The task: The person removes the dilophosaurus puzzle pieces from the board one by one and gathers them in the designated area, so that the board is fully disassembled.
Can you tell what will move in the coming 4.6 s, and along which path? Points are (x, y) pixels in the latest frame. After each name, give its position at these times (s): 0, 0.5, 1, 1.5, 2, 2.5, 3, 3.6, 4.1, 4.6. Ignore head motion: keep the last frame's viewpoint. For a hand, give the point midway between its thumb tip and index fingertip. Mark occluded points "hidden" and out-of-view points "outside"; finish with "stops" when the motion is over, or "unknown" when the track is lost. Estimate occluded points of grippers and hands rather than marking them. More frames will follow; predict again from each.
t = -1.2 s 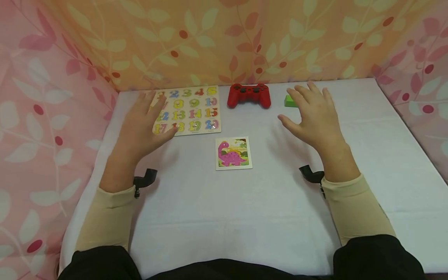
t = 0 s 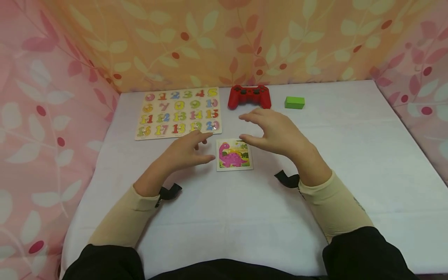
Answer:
left hand: (212, 147) (217, 156) stops
right hand: (239, 130) (225, 147) (226, 150) (225, 149) (226, 147) (224, 147) (225, 146) (224, 146) (224, 143) (226, 138)

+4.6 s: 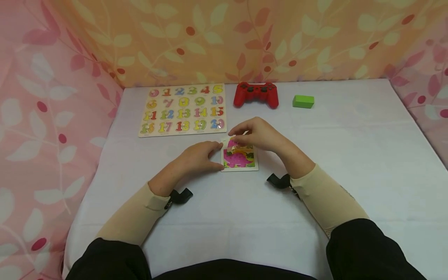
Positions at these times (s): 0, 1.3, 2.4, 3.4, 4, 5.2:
pink dinosaur head puzzle piece: (232, 142) (274, 138) (273, 140) stops
right hand: (231, 138) (275, 137) (273, 140) (265, 121) (241, 124) (230, 147)

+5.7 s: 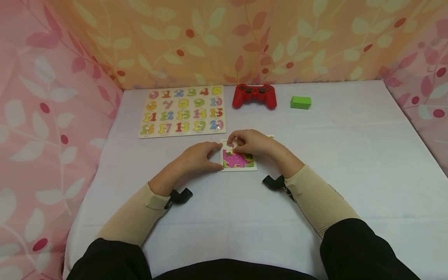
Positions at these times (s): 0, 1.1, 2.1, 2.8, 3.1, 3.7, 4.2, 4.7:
pale puzzle piece with pink tab: (235, 144) (237, 142) (248, 133) (276, 125) (287, 125) (288, 136) stops
right hand: (230, 148) (233, 143) (246, 135) (273, 127) (283, 127) (287, 136) (284, 138) (290, 125)

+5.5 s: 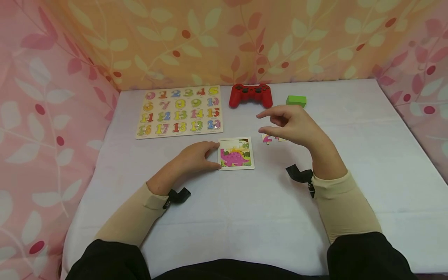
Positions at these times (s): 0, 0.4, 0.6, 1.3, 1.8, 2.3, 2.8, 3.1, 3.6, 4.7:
green and brown corner puzzle piece: (244, 143) (244, 143) (244, 143) (244, 143) (245, 144) (244, 143) (243, 142) (245, 142) (249, 133) (302, 118)
right hand: (259, 125) (241, 141) (237, 145) (240, 151) (240, 150) (240, 149) (240, 145) (243, 145) (249, 134) (300, 120)

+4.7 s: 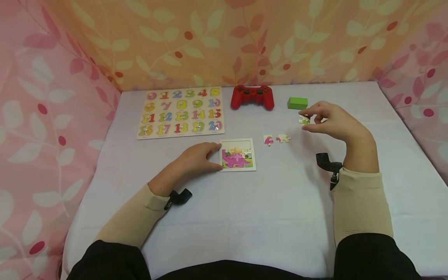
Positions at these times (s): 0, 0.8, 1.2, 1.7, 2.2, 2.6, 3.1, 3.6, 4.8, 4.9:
green and brown corner puzzle piece: (305, 120) (299, 137) stops
right hand: (301, 121) (297, 137) (300, 129) (297, 119) (268, 123) (241, 137) (224, 152) (225, 156) stops

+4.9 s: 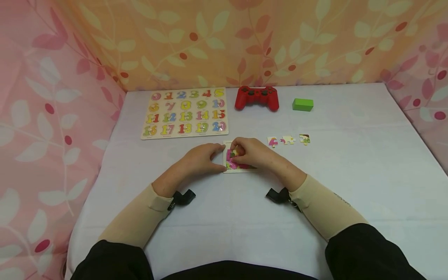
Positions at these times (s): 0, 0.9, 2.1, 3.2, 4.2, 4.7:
pink and green dinosaur neck puzzle piece: (232, 154) (234, 153) (260, 133) (288, 145) (276, 156) (276, 156)
right hand: (231, 156) (232, 156) (259, 137) (289, 148) (277, 157) (282, 145)

